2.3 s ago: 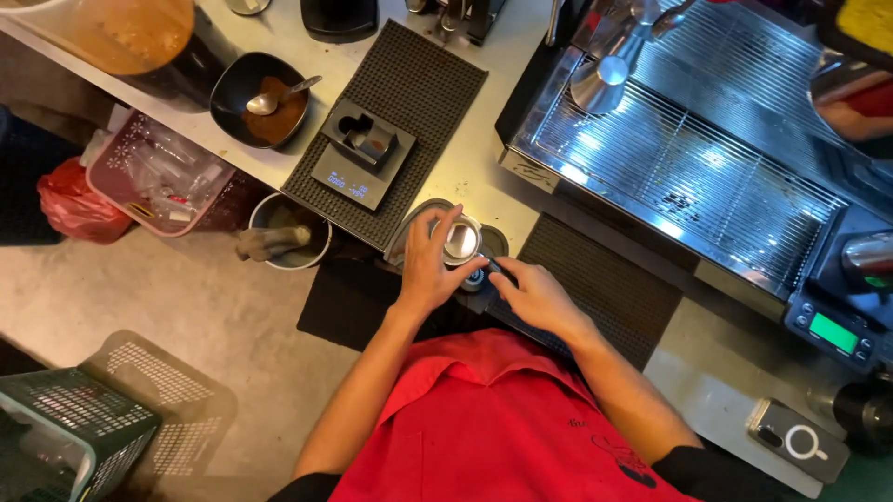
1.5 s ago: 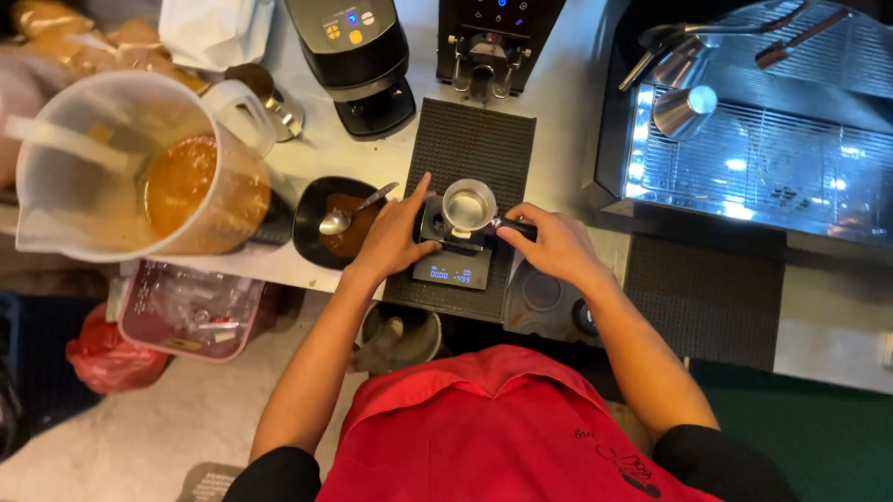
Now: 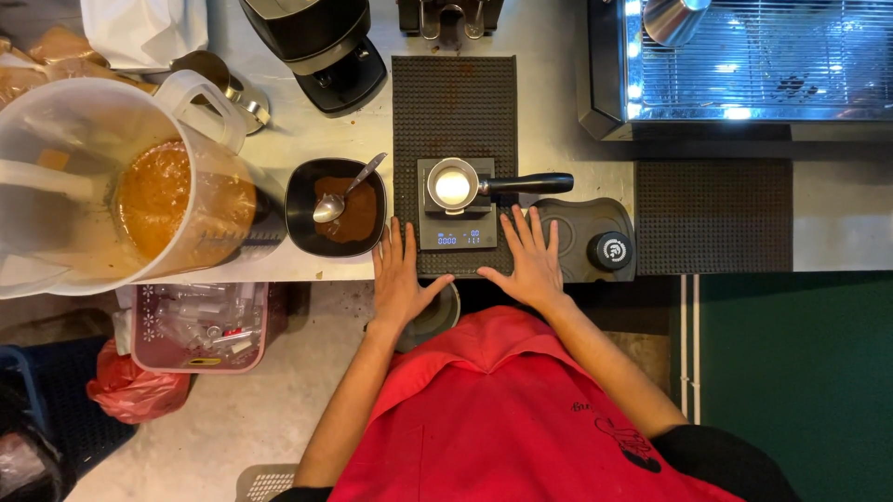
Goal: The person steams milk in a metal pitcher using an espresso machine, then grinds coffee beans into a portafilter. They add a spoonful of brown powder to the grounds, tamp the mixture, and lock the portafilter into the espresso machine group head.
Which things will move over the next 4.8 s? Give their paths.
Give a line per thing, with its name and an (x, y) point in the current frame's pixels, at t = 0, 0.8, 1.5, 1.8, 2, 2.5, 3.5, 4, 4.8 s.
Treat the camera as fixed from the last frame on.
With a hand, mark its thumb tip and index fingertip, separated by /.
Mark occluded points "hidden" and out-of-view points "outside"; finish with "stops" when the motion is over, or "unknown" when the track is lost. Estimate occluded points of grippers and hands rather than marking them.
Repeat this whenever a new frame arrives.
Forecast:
left hand: (453, 278)/(409, 225) (454, 278)/(409, 225) (533, 287)/(531, 309) (676, 283)/(689, 283) (763, 296)/(779, 291) (812, 243)/(830, 204) (810, 214)/(792, 181) (820, 208)/(804, 179) (801, 209)/(801, 176)
right hand: (478, 271)/(502, 216) (478, 270)/(502, 215) (602, 272)/(611, 251) (746, 288)/(750, 276) (810, 308)/(813, 298) (875, 296)/(875, 286) (827, 216)/(841, 184) (835, 215)/(844, 189) (838, 213)/(845, 189)

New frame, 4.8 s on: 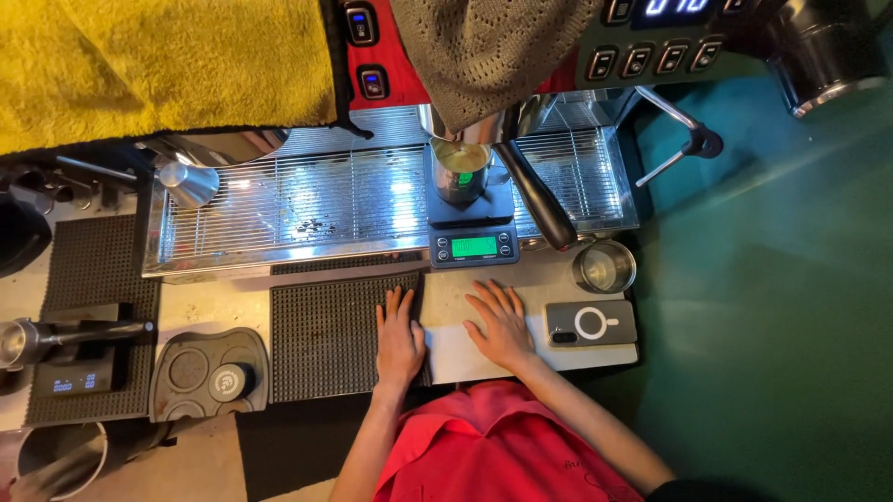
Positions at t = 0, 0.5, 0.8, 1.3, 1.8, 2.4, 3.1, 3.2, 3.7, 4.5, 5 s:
left hand: (414, 323)/(413, 291) (439, 324)/(412, 288) (416, 322)/(409, 288) (433, 326)/(426, 321) (416, 333)/(426, 315) (418, 333)/(428, 306) (418, 331)/(427, 305) (419, 331)/(427, 305) (427, 331)/(431, 305) stops

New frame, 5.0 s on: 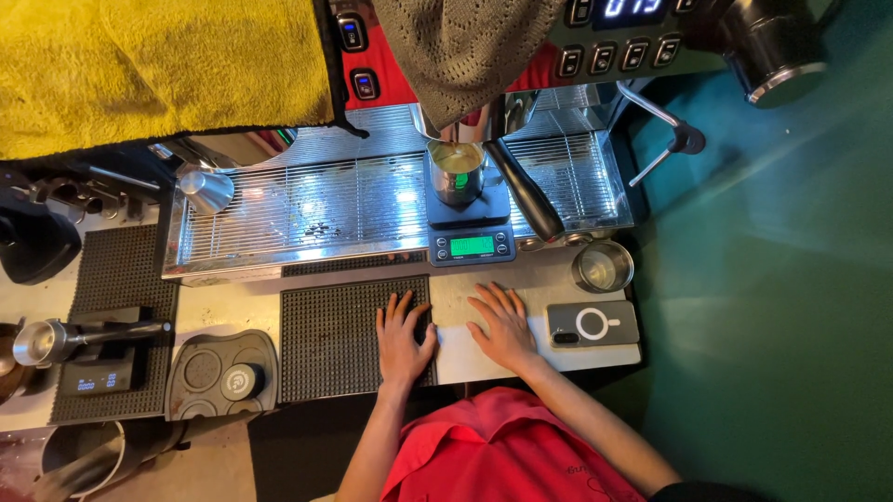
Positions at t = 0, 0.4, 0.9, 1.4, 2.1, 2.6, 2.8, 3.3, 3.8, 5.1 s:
left hand: (433, 325)/(428, 306) (430, 325)/(428, 306) (437, 324)/(427, 307) (427, 323)/(428, 305) (440, 318)/(410, 290) (429, 315)/(415, 291) (417, 314)/(416, 290) (391, 316)/(361, 292) (454, 321)/(428, 288) (450, 323)/(443, 297)

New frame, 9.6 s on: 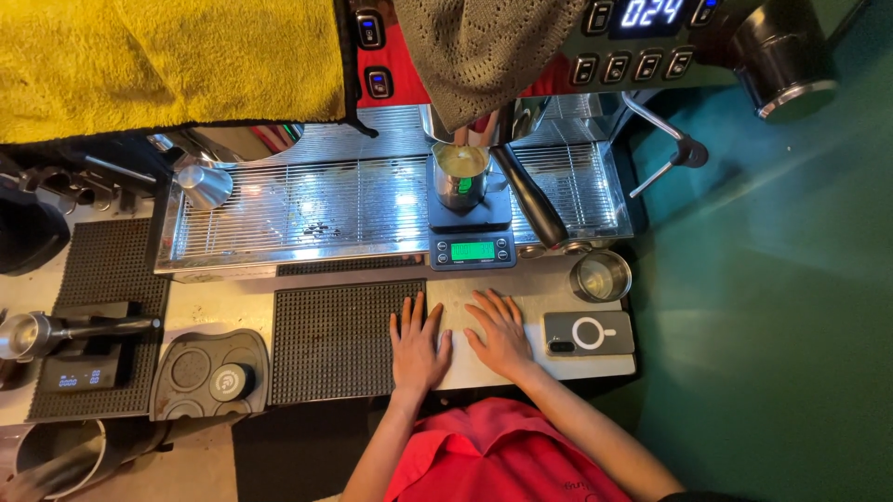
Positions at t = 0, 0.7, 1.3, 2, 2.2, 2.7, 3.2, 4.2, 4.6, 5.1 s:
digital scale with green display: (472, 226) (472, 226) (472, 226) (472, 226) (472, 226) (472, 226) (472, 226) (472, 226) (472, 226) (397, 230)
small metal pitcher with green mark: (460, 176) (460, 176) (460, 176) (460, 176) (460, 176) (460, 176) (460, 176) (460, 176) (461, 177) (379, 181)
left hand: (450, 332)/(440, 306) (449, 332)/(441, 306) (448, 331)/(440, 304) (447, 330)/(440, 303) (447, 330)/(440, 303) (447, 329)/(440, 303) (445, 332)/(440, 306) (429, 304)/(412, 282) (440, 276)/(425, 243) (365, 282)/(350, 251)
right hand: (465, 331)/(466, 308) (465, 330)/(466, 308) (467, 329)/(466, 305) (467, 328)/(465, 304) (467, 327)/(466, 305) (467, 327)/(466, 305) (535, 306)/(527, 292) (534, 251)/(530, 246) (514, 247)/(516, 222) (446, 250)/(447, 226)

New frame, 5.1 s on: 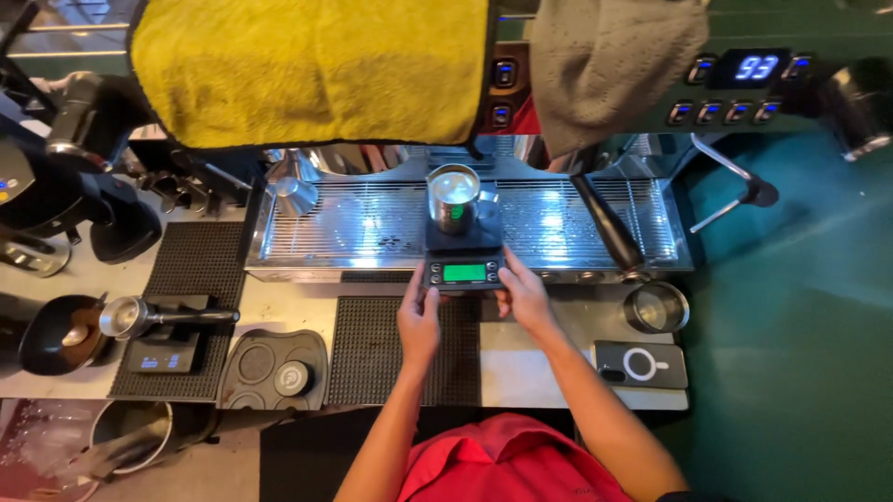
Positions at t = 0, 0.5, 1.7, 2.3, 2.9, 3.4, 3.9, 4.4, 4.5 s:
steel portafilter with black handle: (585, 188) (585, 188) (502, 180) (532, 233) (254, 406) (127, 451) (129, 439) (110, 445) (104, 454)
digital scale with green display: (463, 245) (425, 256) stops
small metal pitcher with green mark: (453, 199) (410, 200) (410, 200) (410, 200) (410, 200) hidden hidden hidden hidden
brown stained cleaning rag: (123, 449) (123, 449) (123, 449) (123, 449) (123, 449) (123, 449) (57, 462) (36, 475) (32, 450)
left hand: (431, 291)/(419, 261) (423, 324)/(425, 321) (517, 348)/(519, 335) (516, 344)/(509, 340) (244, 449)/(242, 440) (40, 484)/(107, 471) (52, 473)/(69, 469) (18, 485)/(64, 475) (52, 462)/(35, 452)
right hand: (503, 269)/(504, 246) (540, 259)/(525, 259) (479, 185)/(486, 178) (513, 261)/(512, 248) (290, 406)/(277, 422) (159, 457)/(147, 431) (161, 449)/(149, 422) (134, 463)/(131, 454) (128, 475)/(123, 473)

